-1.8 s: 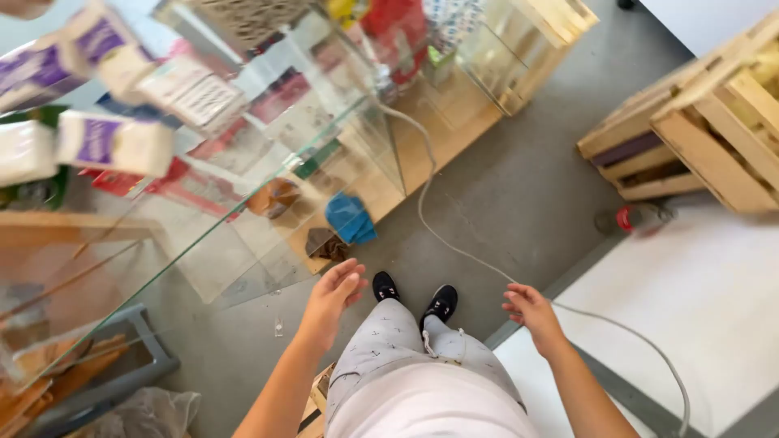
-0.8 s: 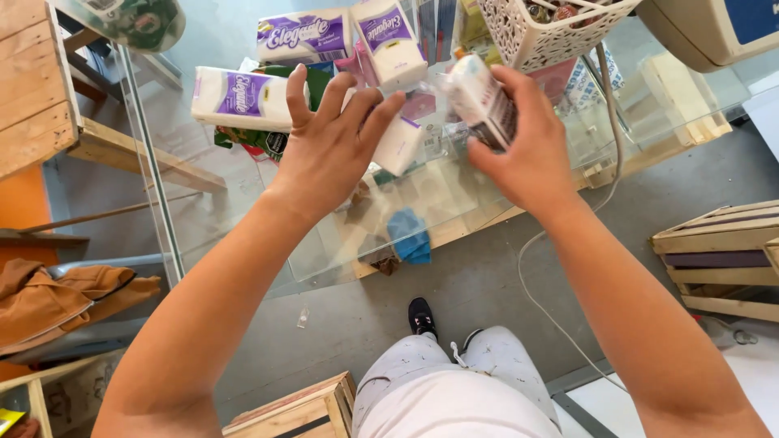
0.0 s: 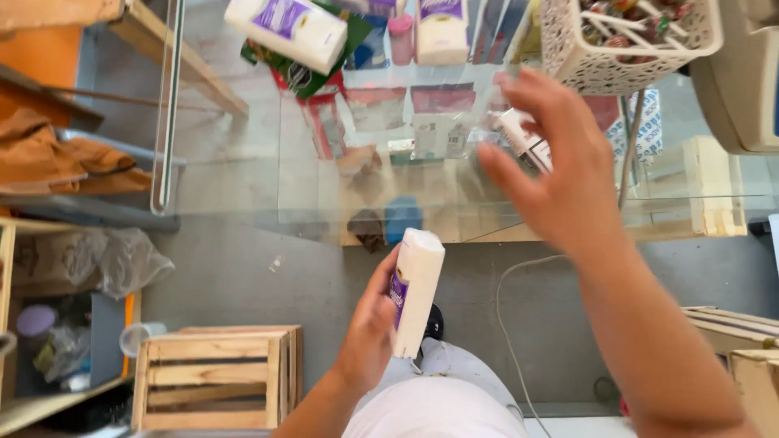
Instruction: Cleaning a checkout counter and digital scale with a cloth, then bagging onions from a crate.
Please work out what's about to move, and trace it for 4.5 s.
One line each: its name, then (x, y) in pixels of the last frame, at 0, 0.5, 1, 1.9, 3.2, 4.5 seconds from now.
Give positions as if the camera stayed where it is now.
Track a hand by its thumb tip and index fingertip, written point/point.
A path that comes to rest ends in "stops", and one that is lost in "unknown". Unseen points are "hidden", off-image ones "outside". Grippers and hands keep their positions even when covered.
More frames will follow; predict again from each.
white and purple tissue pack: (414, 292) (335, 315) (308, 215) (268, 189) hidden hidden
white and purple tissue pack: (441, 27) (440, 2) (274, 262) (235, 207) hidden hidden
white and purple tissue pack: (286, 24) (286, 24) (286, 24) (266, 256) hidden hidden
white and purple tissue pack: (369, 5) (369, 5) (369, 5) (369, 5) (363, 366) (452, 389)
left hand: (385, 302)/(406, 246) (327, 326)/(318, 283) (258, 248)/(271, 206) (191, 227)/(232, 182) (335, 415)/(318, 321) (468, 390)/(428, 327)
right hand: (484, 145)/(502, 87) (447, 22)/(475, 10) (322, 241)/(308, 191) (295, 97)/(272, 54) outside/(368, 372) (460, 437)/(465, 332)

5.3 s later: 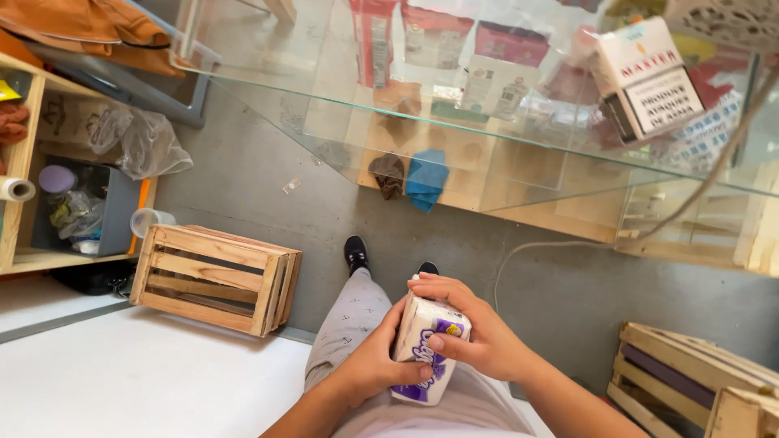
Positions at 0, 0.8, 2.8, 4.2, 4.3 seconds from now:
white and purple tissue pack: (430, 349) outside hidden hidden hidden
left hand: (432, 370)/(422, 292) outside unknown
right hand: (429, 338)/(414, 294) (204, 235)/(203, 214) unknown

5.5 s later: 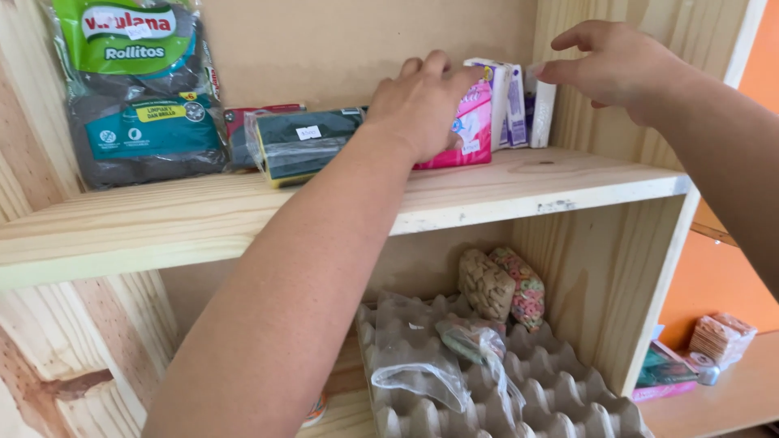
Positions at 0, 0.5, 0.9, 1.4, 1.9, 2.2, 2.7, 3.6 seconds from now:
pink sanitary pad pack: (463, 127) (436, 119) hidden hidden hidden hidden hidden hidden

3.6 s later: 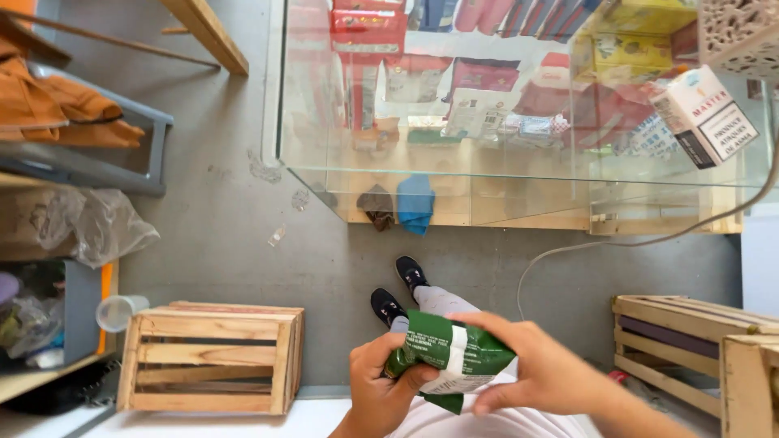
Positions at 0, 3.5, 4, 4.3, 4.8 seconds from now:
Master cigarette pack: (705, 117) outside outside outside (607, 267)
green snack bag: (448, 358) (443, 18) stops
right hand: (472, 407)/(454, 318) (708, 236)/outside (717, 258)/outside outside (612, 314)/(608, 199)

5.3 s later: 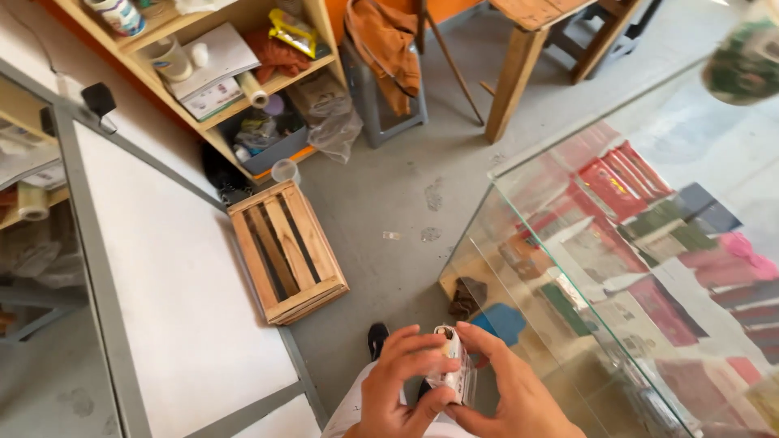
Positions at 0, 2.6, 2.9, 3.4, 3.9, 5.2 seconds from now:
left hand: (449, 383)/(439, 355) (353, 289)/(355, 282) (351, 274)/(353, 273) (388, 277)/(389, 276) (428, 362)/(428, 358) outside
right hand: (451, 407)/(464, 329) (619, 365)/(659, 386) (513, 396)/(540, 397) outside outside unknown

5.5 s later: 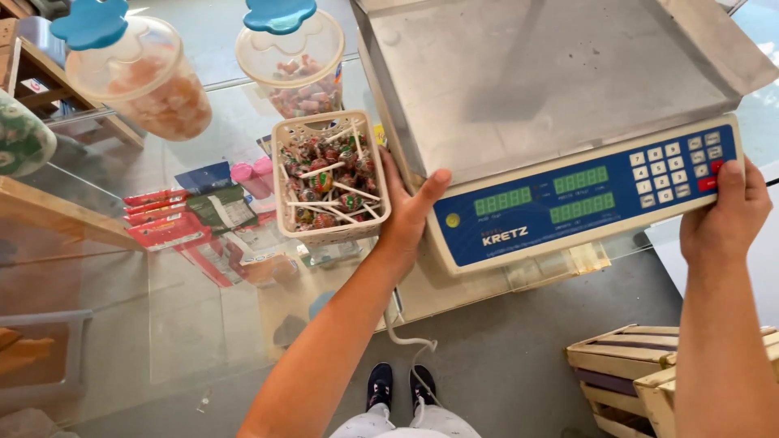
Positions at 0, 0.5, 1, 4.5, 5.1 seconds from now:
blue cloth: (320, 304) (320, 304) (320, 304) (267, 433) outside
left hand: (441, 169)/(383, 147) (434, 177)/(397, 143) (319, 247)/(261, 218) outside outside
right hand: (733, 159)/(725, 147) (731, 164)/(729, 155) (724, 161)/(720, 149) (239, 432)/(239, 437) outside

